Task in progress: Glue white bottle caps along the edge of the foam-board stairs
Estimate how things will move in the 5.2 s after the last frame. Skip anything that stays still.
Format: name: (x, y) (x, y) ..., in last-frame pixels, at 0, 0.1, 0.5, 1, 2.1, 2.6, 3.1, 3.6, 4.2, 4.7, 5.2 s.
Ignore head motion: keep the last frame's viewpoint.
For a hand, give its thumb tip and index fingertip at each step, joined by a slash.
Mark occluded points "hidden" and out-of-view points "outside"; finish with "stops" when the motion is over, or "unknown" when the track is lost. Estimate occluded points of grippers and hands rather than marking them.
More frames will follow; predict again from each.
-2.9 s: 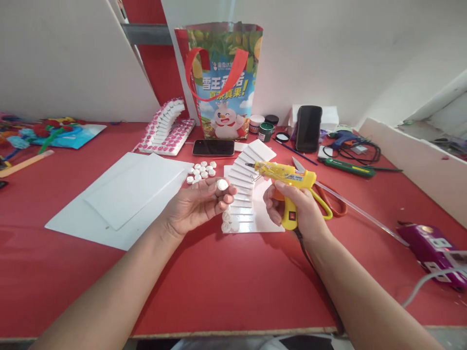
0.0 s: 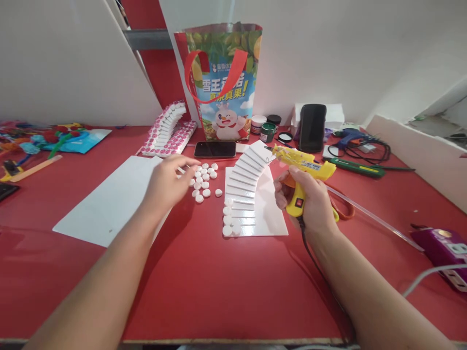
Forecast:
yellow hot glue gun: (304, 167) (305, 166) (302, 166) (298, 171) (279, 183) (276, 184) (277, 184) (277, 184) (279, 183) (279, 182) (293, 173)
white bottle cap: (215, 166) (215, 166) (215, 166) (223, 158) (225, 179) (225, 179) (225, 179) (226, 179) (223, 178) (225, 183) (239, 214)
left hand: (200, 166)/(203, 165) (195, 155)/(199, 153) (217, 166)/(217, 166) (225, 161)/(226, 151) (227, 181)/(226, 171) (227, 181)/(225, 172) (227, 180)/(225, 172) (228, 181)/(225, 173) (230, 180)/(227, 172) (229, 181)/(227, 174) (239, 217)/(242, 214)
right hand: (289, 166)/(284, 182) (289, 166)/(284, 182) (288, 168)/(284, 183) (282, 173)/(276, 193) (262, 191)/(275, 213) (259, 193)/(276, 214) (259, 193)/(277, 213) (259, 194)/(277, 214) (261, 191)/(276, 213) (262, 188)/(266, 209) (280, 175)/(279, 199)

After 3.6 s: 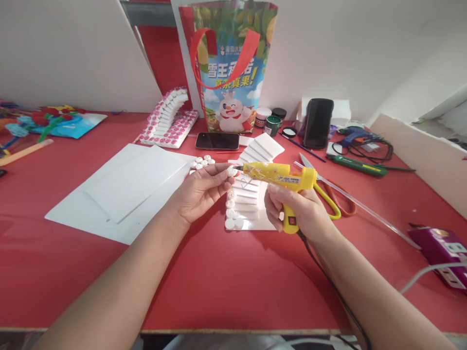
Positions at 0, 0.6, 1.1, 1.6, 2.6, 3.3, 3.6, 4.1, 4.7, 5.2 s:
yellow hot glue gun: (287, 178) (288, 177) (288, 176) (304, 168) (304, 167) (304, 168) (308, 166) (312, 167) stops
white bottle cap: (232, 171) (230, 170) (231, 174) (242, 207) hidden hidden hidden hidden hidden hidden
left hand: (233, 173)/(230, 165) (237, 172)/(233, 163) (235, 174)/(232, 166) (242, 211)/(245, 208) (239, 211)/(239, 221) (238, 211)/(240, 221) (223, 207)/(246, 217) (238, 211)/(239, 221) (235, 209)/(246, 211) (235, 209)/(240, 223)
right hand: (268, 187)/(284, 209) (270, 185)/(284, 207) (271, 182)/(273, 204) (291, 169)/(287, 194) (291, 169)/(286, 192) (291, 169)/(286, 192) (294, 166)/(289, 190) (298, 166)/(291, 189) (302, 162)/(292, 190) (299, 166)/(293, 189)

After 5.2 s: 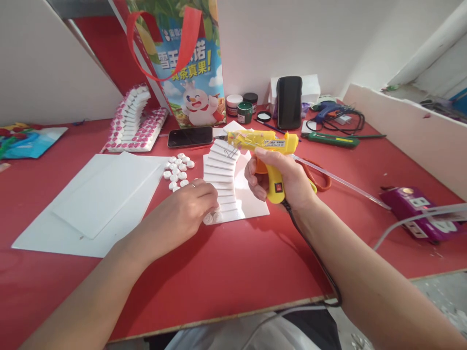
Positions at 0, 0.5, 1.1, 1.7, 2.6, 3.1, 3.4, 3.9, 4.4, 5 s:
yellow hot glue gun: (269, 145) (268, 146) (269, 143) (268, 144) (268, 144) (267, 144) (266, 143) (265, 143) (263, 149) (251, 156)
white bottle cap: (182, 175) (182, 175) (182, 175) (182, 175) (182, 175) (182, 175) (182, 175) (182, 175) (191, 155) (199, 166)
left hand: (208, 202)/(218, 215) (206, 202)/(216, 219) (218, 212)/(224, 209) (221, 212)/(224, 220) (188, 183)/(194, 184) (161, 168)/(165, 168) (167, 162)/(172, 165) (180, 175)/(189, 180) (190, 158)/(190, 149) (200, 167)/(198, 163)
right hand: (254, 147)/(256, 171) (254, 148)/(254, 171) (256, 146)/(256, 168) (254, 147)/(256, 168) (254, 146)/(255, 169) (253, 147)/(254, 168) (253, 146)/(254, 169) (253, 146)/(252, 169) (249, 154)/(250, 178) (235, 168)/(250, 190)

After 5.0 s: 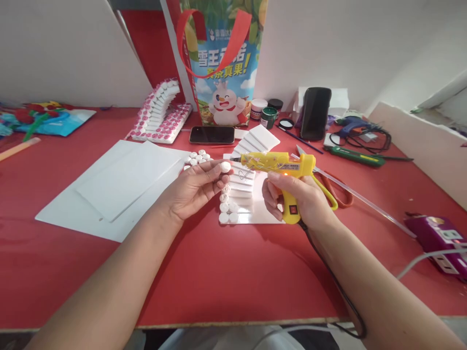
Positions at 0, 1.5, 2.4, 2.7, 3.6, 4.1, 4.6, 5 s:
yellow hot glue gun: (286, 165) (280, 168) (282, 168) (282, 167) (283, 167) (281, 167) (295, 160) (293, 159)
white bottle cap: (225, 166) (223, 165) (225, 167) (225, 167) (224, 166) (222, 163) (221, 178) (224, 176)
left hand: (226, 167)/(225, 163) (225, 167)/(224, 159) (227, 169)/(226, 161) (227, 169)/(226, 160) (222, 169)/(225, 160) (223, 167)/(222, 158) (225, 182)/(223, 178) (228, 178)/(225, 177)
right hand: (268, 175)/(279, 199) (261, 178)/(279, 200) (262, 177)/(269, 199) (263, 176)/(274, 200) (263, 176)/(275, 199) (262, 177)/(274, 199) (278, 165)/(280, 188) (276, 165)/(278, 187)

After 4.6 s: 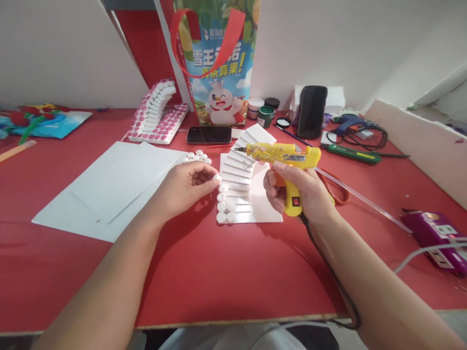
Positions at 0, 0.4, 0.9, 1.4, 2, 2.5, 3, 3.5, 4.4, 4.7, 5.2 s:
yellow hot glue gun: (290, 158) (288, 158) (293, 156) stops
white bottle cap: (217, 178) (220, 176) (231, 194) (231, 196) stops
left hand: (222, 181)/(220, 178) (225, 178)/(222, 177) (238, 195)/(232, 197) (236, 197)/(229, 201) (232, 193)/(233, 201) (233, 196)/(235, 202) (226, 196)/(237, 202) (233, 192)/(233, 201) (225, 183)/(233, 188) (208, 171)/(215, 172) (239, 216)/(238, 192)
right hand: (273, 163)/(276, 186) (271, 163)/(274, 186) (275, 161)/(279, 182) (274, 161)/(278, 182) (276, 160)/(279, 182) (277, 161)/(279, 184) (276, 160)/(278, 179) (278, 159)/(280, 182) (278, 158)/(280, 178) stops

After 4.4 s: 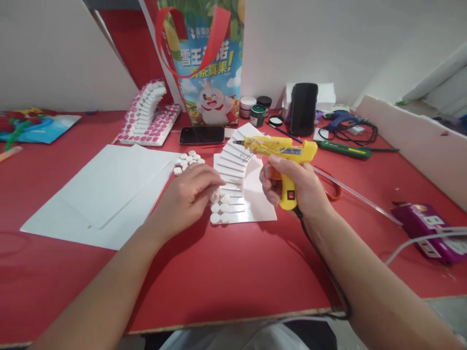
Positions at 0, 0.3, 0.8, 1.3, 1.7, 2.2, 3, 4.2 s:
yellow hot glue gun: (286, 152) (288, 151) (285, 154) (281, 155) (281, 154) (282, 154) (281, 154) (260, 171)
white bottle cap: hidden hidden hidden hidden hidden (195, 181) (195, 180) (207, 173)
left hand: (217, 183)/(226, 188) (199, 171)/(207, 172) (233, 215)/(231, 192) (233, 217)/(231, 200) (230, 213)/(233, 194) (176, 169)/(182, 170) (198, 182)/(202, 179) (209, 174)/(209, 165)
right hand: (268, 156)/(271, 176) (271, 156)/(273, 176) (268, 156)/(270, 176) (263, 159)/(268, 179) (263, 158)/(266, 177) (265, 158)/(268, 177) (264, 160)/(266, 177) (241, 182)/(255, 202)

